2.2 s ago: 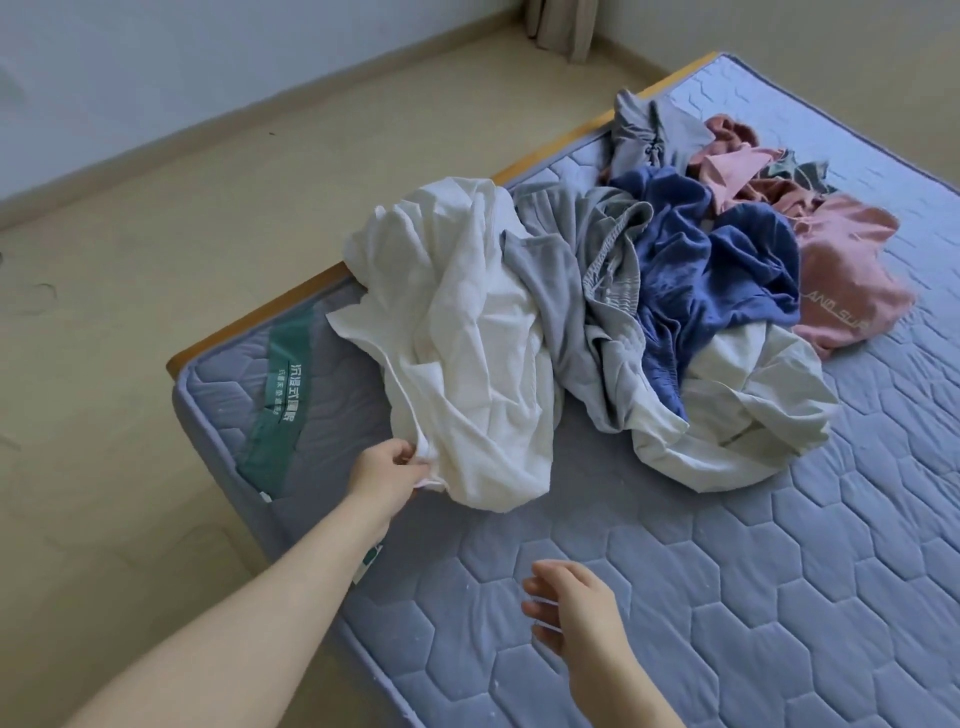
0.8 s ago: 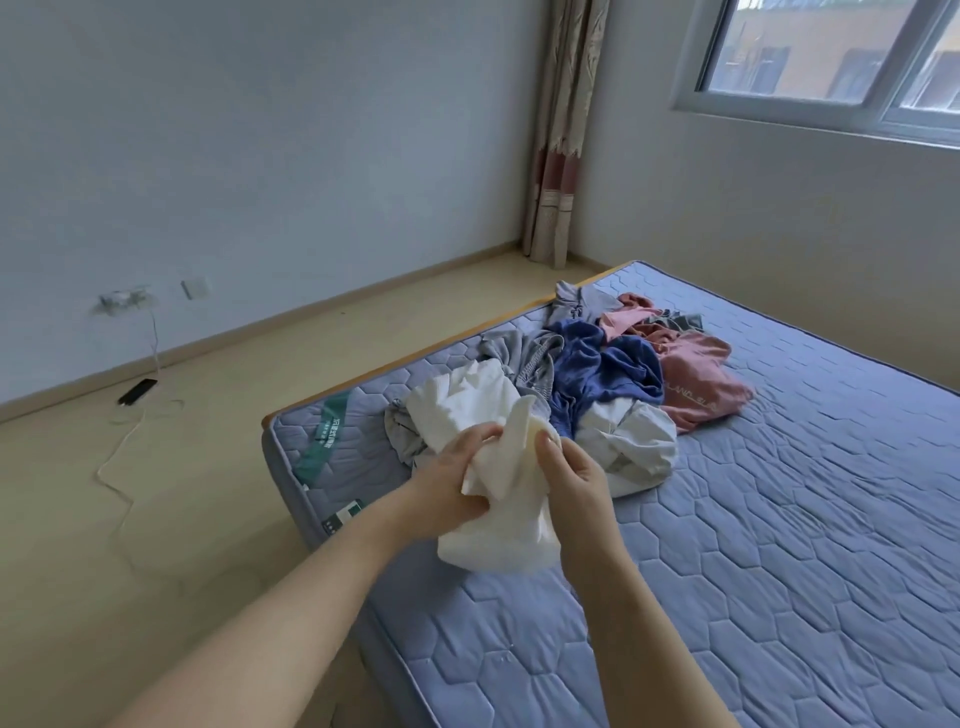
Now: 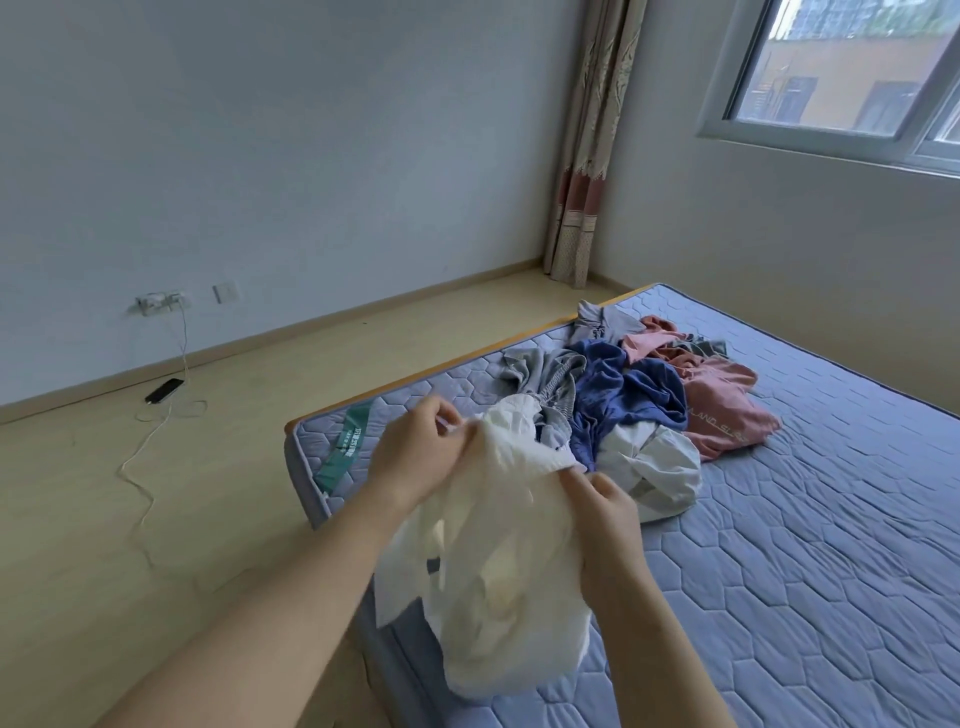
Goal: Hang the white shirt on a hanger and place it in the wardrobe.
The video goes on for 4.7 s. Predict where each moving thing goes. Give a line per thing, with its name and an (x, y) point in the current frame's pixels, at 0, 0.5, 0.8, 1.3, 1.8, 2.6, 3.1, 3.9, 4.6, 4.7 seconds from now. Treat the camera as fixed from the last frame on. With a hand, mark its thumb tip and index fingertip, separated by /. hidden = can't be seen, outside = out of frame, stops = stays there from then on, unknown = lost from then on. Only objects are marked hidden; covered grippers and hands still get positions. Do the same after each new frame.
white collared shirt: (502, 548) (506, 561) (505, 560) (502, 555) (511, 560) (510, 545) (514, 554) (501, 571) (520, 564) (520, 554)
left hand: (476, 422)/(462, 426) (499, 506)/(504, 498) (489, 442)/(489, 448) (486, 418)/(495, 419) (492, 441)/(525, 410) (477, 400)/(485, 400) (533, 437)/(522, 425) (517, 433)/(525, 430) (474, 441)/(470, 447) (455, 404)/(453, 408)
right hand: (558, 471)/(572, 497) (547, 464)/(546, 490) (543, 474)/(549, 499) (541, 474)/(546, 456) (561, 468)/(550, 472) (594, 451)/(589, 441) (534, 458)/(545, 458) (508, 499)/(504, 478) (526, 452)/(519, 456) (522, 465)/(530, 446)

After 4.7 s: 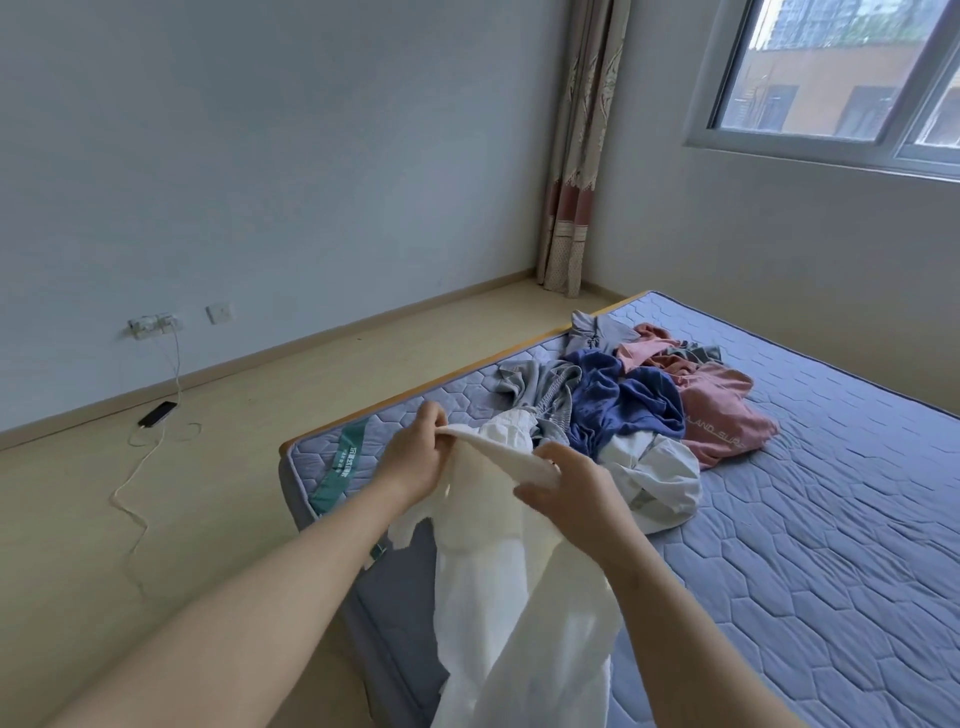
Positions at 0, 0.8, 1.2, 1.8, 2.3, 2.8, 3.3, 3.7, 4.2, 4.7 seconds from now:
white collared shirt: (518, 578) (415, 260) (215, 374) hidden hidden hidden hidden hidden hidden hidden
left hand: (446, 424)/(445, 429) outside outside unknown
right hand: (516, 485)/(524, 466) outside (317, 14)/outside unknown

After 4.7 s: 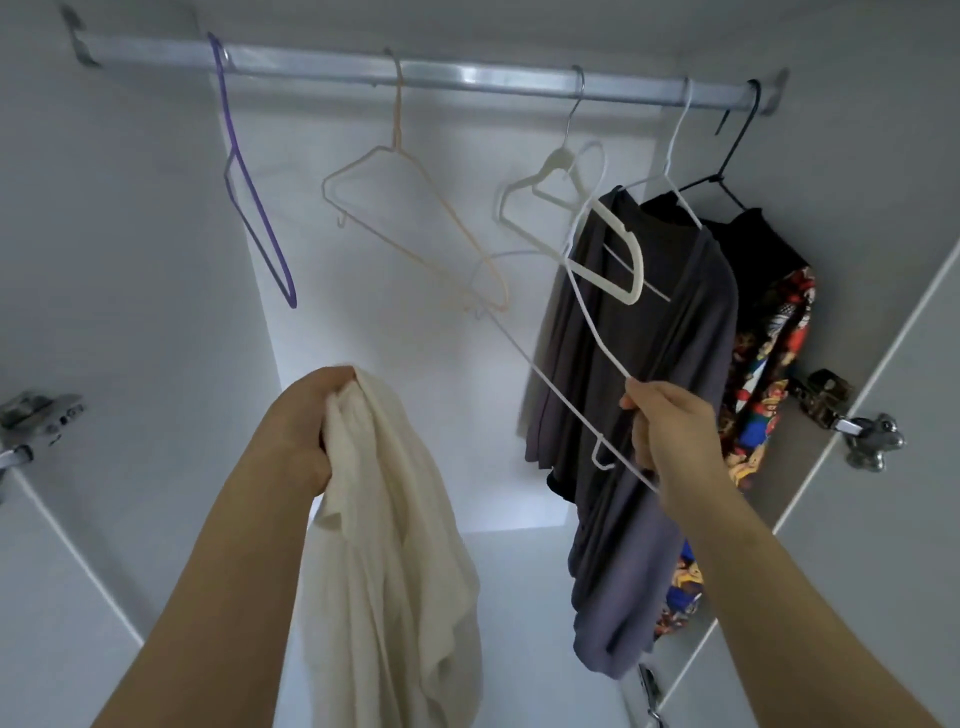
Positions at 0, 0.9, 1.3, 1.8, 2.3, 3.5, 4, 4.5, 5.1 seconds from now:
white collared shirt: (390, 555) (391, 582) (381, 573) (382, 560) (400, 579) (385, 558) (420, 581) (427, 547) (418, 539)
thin white hanger: (570, 323) (528, 437) (522, 394) (511, 443) (509, 459) (614, 541) (593, 521) (595, 403) (564, 345)
left hand: (363, 368)/(375, 377) (388, 395)/(383, 421) (380, 368)/(380, 396) (387, 342)/(384, 377) (404, 383)/(407, 403) (418, 344)/(421, 340) (507, 477)/(505, 448) (470, 357)/(470, 353) (427, 328)/(427, 325)
right hand: (630, 381)/(628, 407) (680, 542)/(685, 575) (676, 538)/(666, 555) (578, 529)/(581, 550) (565, 556)/(555, 559) (616, 477)/(596, 509) (567, 451)/(585, 485) (627, 436)/(640, 433) (513, 529)/(544, 543)

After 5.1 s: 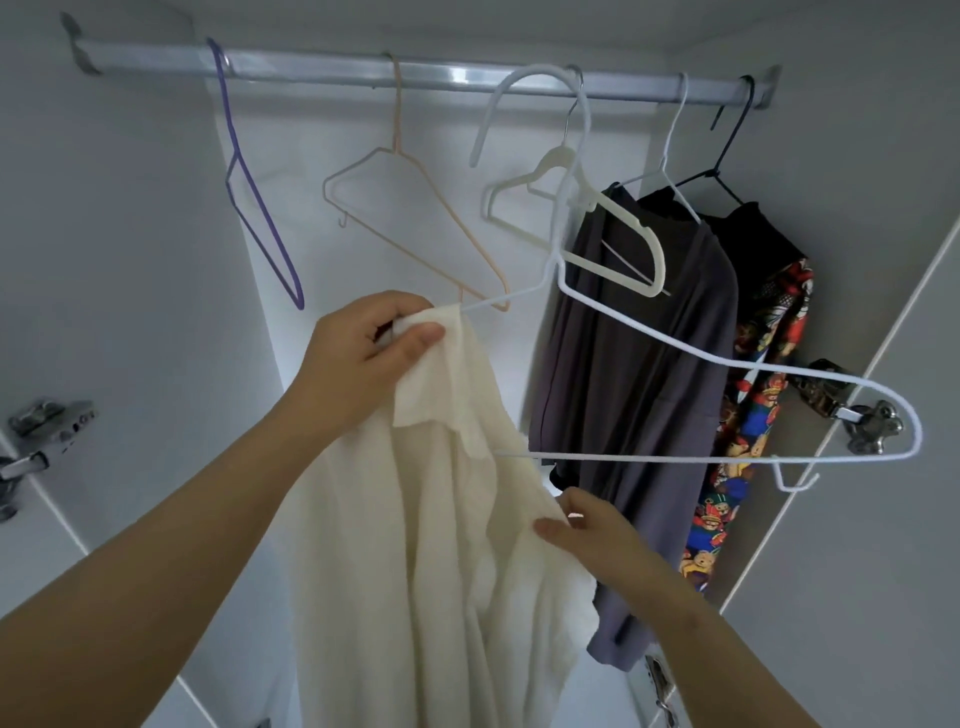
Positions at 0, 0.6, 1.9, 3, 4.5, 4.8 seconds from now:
white collared shirt: (435, 533) (436, 540) (472, 520) (523, 530) (628, 427) (619, 373)
thin white hanger: (578, 338) (505, 412) (523, 351) (596, 359) (646, 268) (641, 198)
cream hanger with metal hook: (570, 215) (570, 215) (570, 215) (570, 215) (573, 186) (562, 187)
left hand: (440, 326)/(441, 322) (391, 360)/(378, 367) (382, 314)/(383, 312) (510, 373)/(507, 367) (565, 183)/(567, 177) (565, 199)/(565, 176)
right hand: (525, 522)/(556, 534) (607, 459)/(593, 471) (567, 415)/(607, 435) (626, 368)/(612, 379) (673, 365)/(650, 354) (659, 293)/(633, 280)

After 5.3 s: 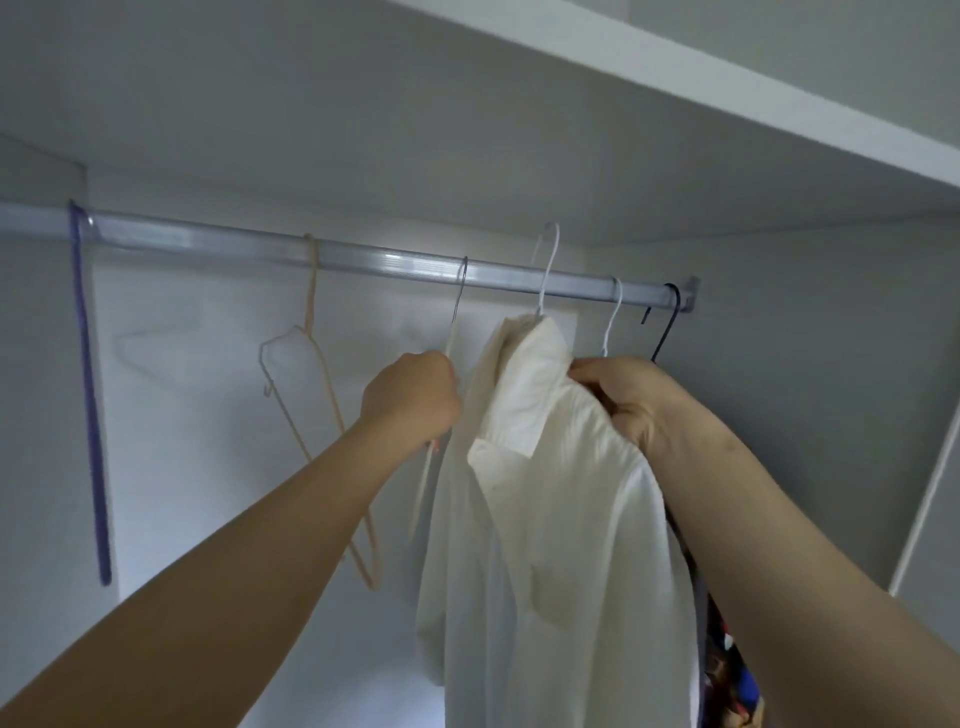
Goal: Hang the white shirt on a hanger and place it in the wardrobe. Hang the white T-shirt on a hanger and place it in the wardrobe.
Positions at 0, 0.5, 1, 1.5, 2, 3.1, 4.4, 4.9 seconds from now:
white collared shirt: (547, 533) (504, 559) (511, 608) (541, 608) hidden hidden hidden hidden
thin white hanger: (542, 300) (510, 336) (505, 347) hidden hidden hidden hidden hidden
cream hanger with metal hook: (439, 398) (412, 408) (423, 382) hidden hidden hidden hidden hidden
left hand: (431, 402)/(445, 396) (441, 411)/(445, 386) (539, 391)/(544, 396) outside unknown
right hand: (565, 389)/(541, 381) (527, 422)/(509, 412) (586, 442)/(585, 426) outside unknown

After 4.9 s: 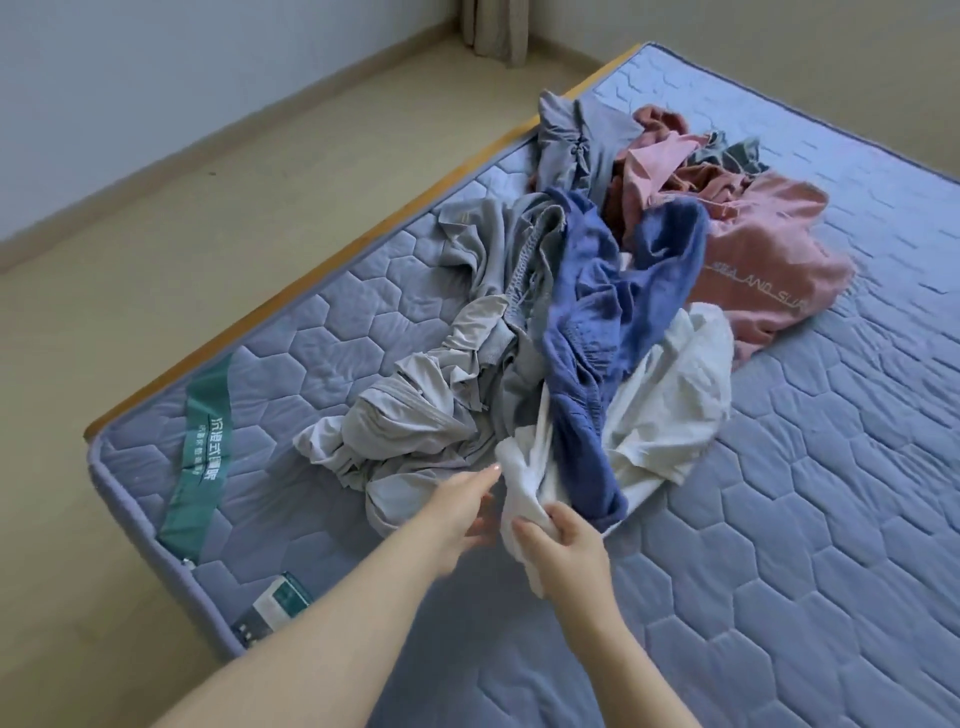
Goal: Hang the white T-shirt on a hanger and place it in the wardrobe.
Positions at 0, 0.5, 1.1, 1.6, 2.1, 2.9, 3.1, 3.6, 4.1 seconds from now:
white T-shirt: (645, 420) (450, 702) hidden hidden hidden hidden hidden hidden hidden
left hand: (499, 470)/(507, 485) (388, 601)/(420, 587) unknown
right hand: (515, 526)/(533, 548) outside outside unknown

